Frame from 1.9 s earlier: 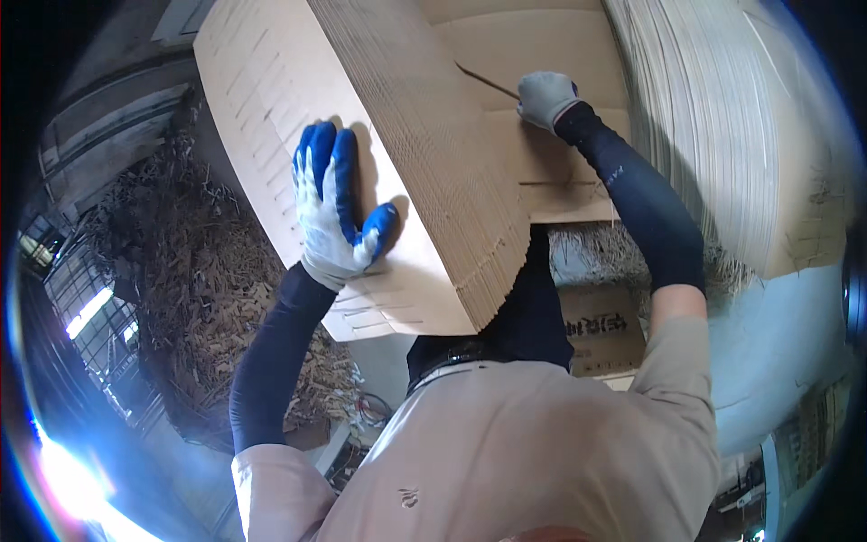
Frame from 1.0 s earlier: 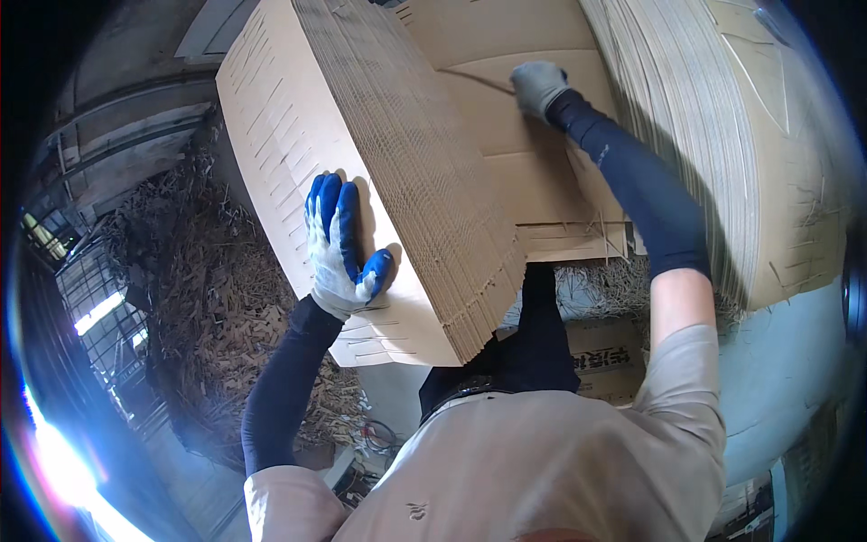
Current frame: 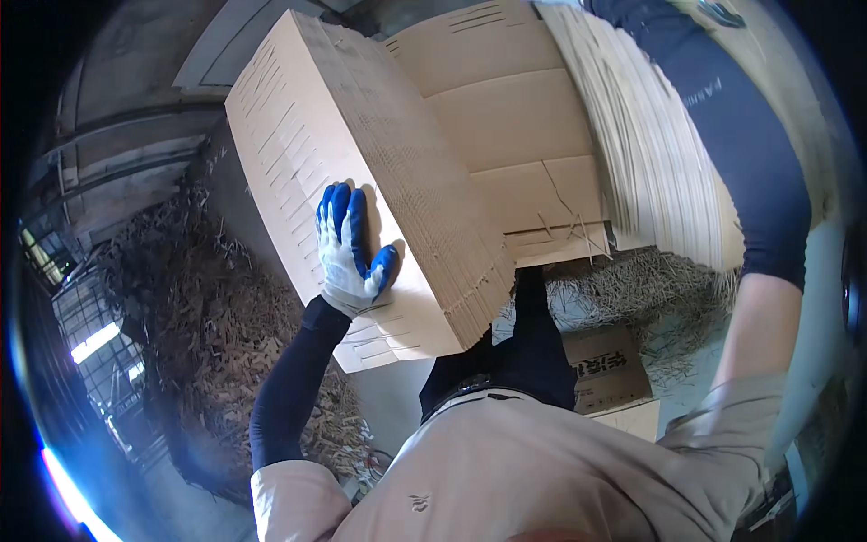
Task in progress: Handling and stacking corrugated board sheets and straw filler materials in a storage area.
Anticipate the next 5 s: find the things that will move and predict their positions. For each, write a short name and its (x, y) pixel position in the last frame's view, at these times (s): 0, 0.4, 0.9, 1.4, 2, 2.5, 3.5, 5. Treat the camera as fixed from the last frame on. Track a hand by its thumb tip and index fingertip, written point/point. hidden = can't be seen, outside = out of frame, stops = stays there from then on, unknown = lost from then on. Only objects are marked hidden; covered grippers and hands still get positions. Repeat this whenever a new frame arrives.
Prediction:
large stack of slotted cardboard sheets: (368, 192) (355, 219) (348, 228) (360, 208) (368, 206) (372, 215) (367, 207) (274, 120)
long thin cardboard strip: (491, 122) (525, 218) (549, 332) hidden hidden hidden hidden hidden
left hand: (395, 248)/(363, 189) (394, 236)/(359, 185) (405, 217)/(368, 164) (274, 240)/(283, 224) unknown
right hand: outside (595, 295)/(603, 290) (579, 364)/(595, 354) (455, 183)/(455, 154) (486, 223)/(481, 204) (477, 237)/(486, 207) (473, 177)/(499, 128) (268, 119)/(277, 104)

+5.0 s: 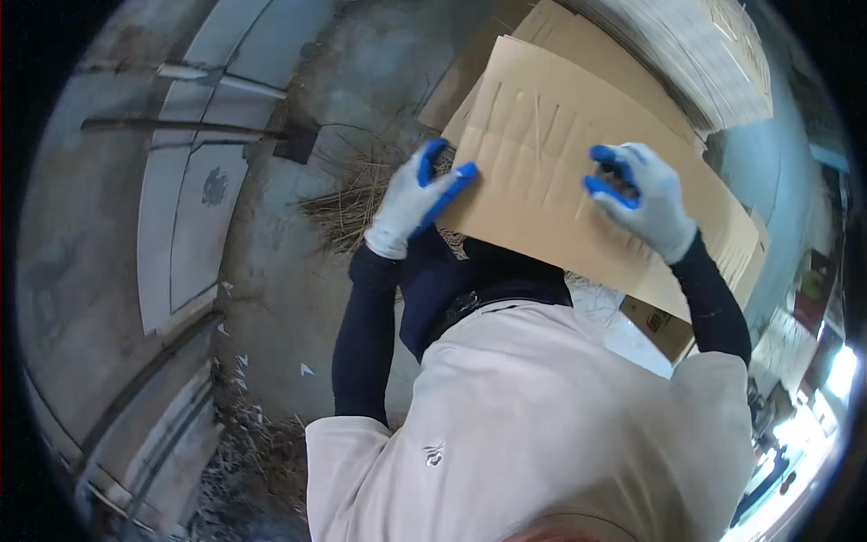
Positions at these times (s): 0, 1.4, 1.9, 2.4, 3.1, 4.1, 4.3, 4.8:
large stack of slotted cardboard sheets: (589, 183) (604, 185) (615, 192) (612, 193) (606, 195) (608, 195) (604, 197) (622, 182)
short thin cardboard strip: hidden (556, 99) (556, 99) (556, 99) (566, 114) (576, 102) (556, 58) hidden
left hand: (462, 170)/(442, 147) (527, 94)/(537, 91) (550, 136)/(564, 140) (530, 89)/(549, 87) (541, 118)/(555, 123) (556, 111)/(569, 113) (524, 58)/(533, 56) (460, 42)/(478, 40)
right hand: (600, 181)/(613, 156) (572, 180)/(615, 169) (554, 187)/(606, 180) (556, 184)/(605, 180) (559, 183)/(606, 178) (555, 183)/(604, 179) (551, 187)/(602, 182) (564, 219)/(624, 243)

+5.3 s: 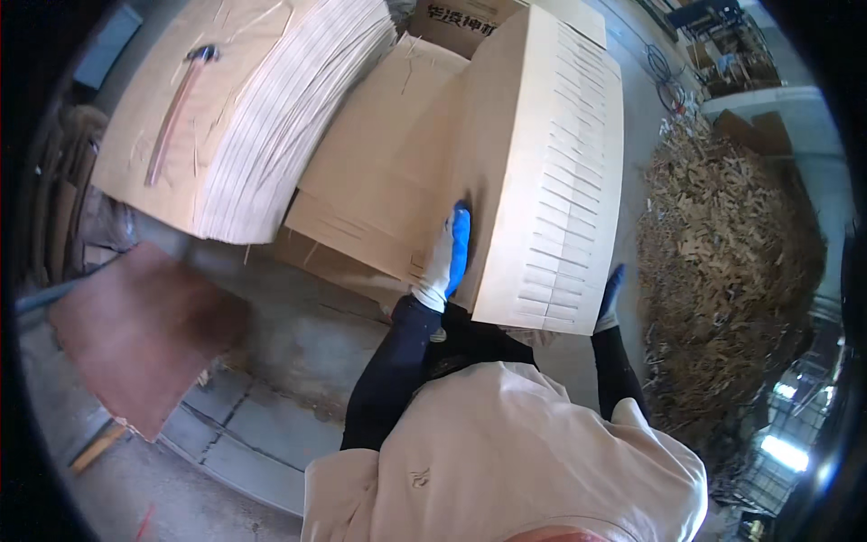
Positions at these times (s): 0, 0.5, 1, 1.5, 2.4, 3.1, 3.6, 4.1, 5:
large stack of slotted cardboard sheets: (539, 176) (522, 171) (501, 161) (487, 152) (536, 157) (532, 184) (510, 180) (499, 132) (521, 105)
left hand: (462, 216)/(448, 198) (426, 215)/(449, 204) (429, 223)/(423, 216) (413, 215)/(412, 211) (449, 232)/(436, 213) (520, 224)/(491, 192) (543, 166)/(523, 131) (526, 100)/(497, 67) (537, 122)/(509, 81)
right hand: (616, 256)/(581, 241) (575, 255)/(537, 243) (557, 247)/(533, 233) (533, 236)/(517, 222) (559, 255)/(559, 245) (690, 415)/(701, 403) (719, 421)/(723, 422) (691, 200)/(687, 174) (561, 43)/(545, 39)

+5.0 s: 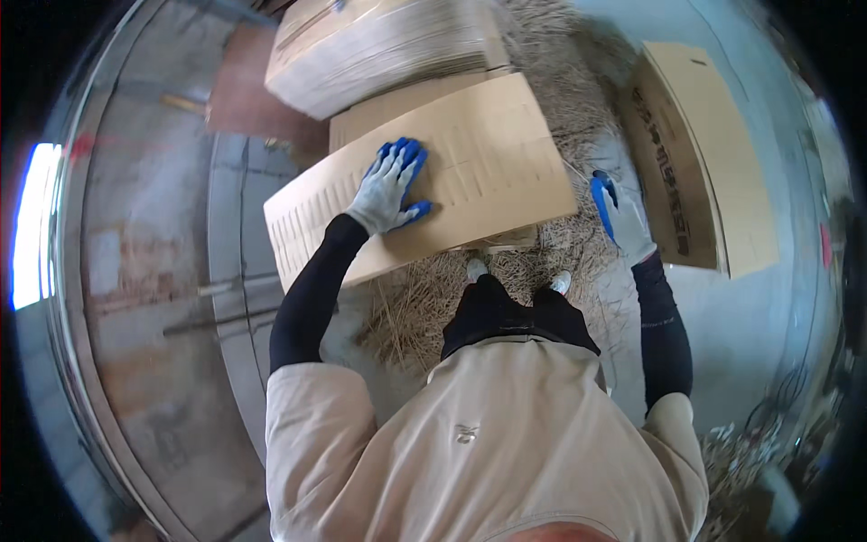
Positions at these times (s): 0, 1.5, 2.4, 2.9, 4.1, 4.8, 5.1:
large stack of slotted cardboard sheets: (420, 176) (429, 213) (428, 207) (427, 208) (433, 208) (432, 206) (445, 204)
left hand: (425, 202)/(420, 149) (301, 259)/(311, 255) (305, 259)/(313, 254) (302, 254)/(311, 249) (299, 254)/(308, 249) (296, 255)/(306, 251) (267, 249)/(264, 245)
right hand: (598, 188)/(601, 174) (558, 152)/(563, 144) (543, 153)/(546, 142) (545, 148)/(547, 143) (544, 147)/(548, 144) (548, 139)/(546, 142) (609, 161)/(600, 156)

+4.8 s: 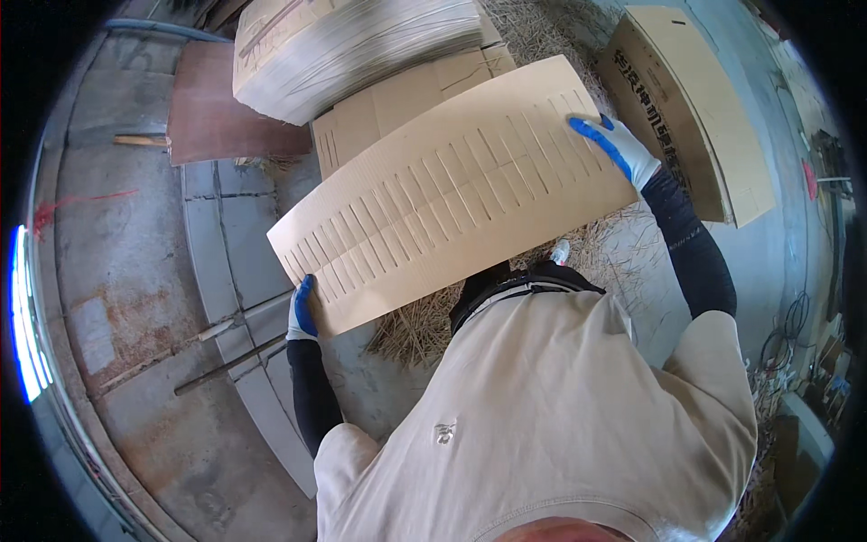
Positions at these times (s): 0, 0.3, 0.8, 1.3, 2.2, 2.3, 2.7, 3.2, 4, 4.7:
small bundle of slotted cardboard sheets: hidden hidden hidden (537, 175) (533, 169) (525, 172) (504, 186) (497, 192) (505, 193) (510, 183)
left hand: (304, 280)/(314, 273) (271, 281)/(266, 277) (503, 124)/(482, 62) (545, 116)/(559, 58) (559, 126)/(565, 64) (563, 127)/(567, 64) (579, 130)/(571, 67) (584, 127)/(573, 68) (585, 123)/(570, 68) (579, 121)/(571, 63)
right hand: (578, 121)/(570, 123) (635, 138)/(620, 132) (600, 198)/(613, 178) (580, 212)/(604, 182) (597, 208)/(612, 190) (603, 207)/(614, 191) (623, 194)/(620, 188) (633, 179)/(632, 176) (639, 181)/(633, 176) (632, 187)/(618, 179)

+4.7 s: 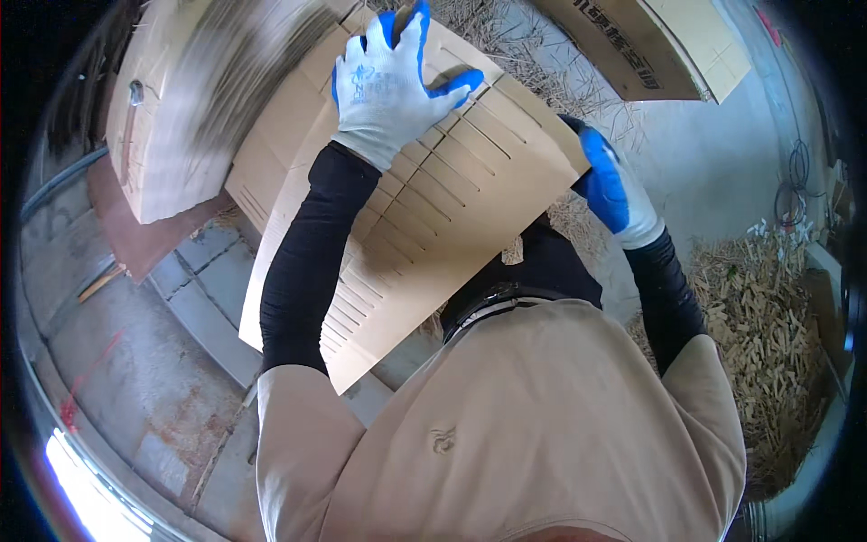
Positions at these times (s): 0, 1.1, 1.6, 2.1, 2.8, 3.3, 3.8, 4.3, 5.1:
small bundle of slotted cardboard sheets: (413, 206) (383, 239) (350, 343) outside (694, 501) (725, 384) (793, 282) (827, 251) (789, 125)
left hand: (467, 80)/(418, 10) (306, 94)/(320, 37) (179, 253)/(165, 164) unknown
right hand: (574, 137)/(555, 121) (580, 174)/(592, 119) (587, 245)/(600, 150) (565, 507)/(467, 538) (787, 401)/(818, 390) (759, 396)/(796, 363) (801, 312)/(823, 287) unknown

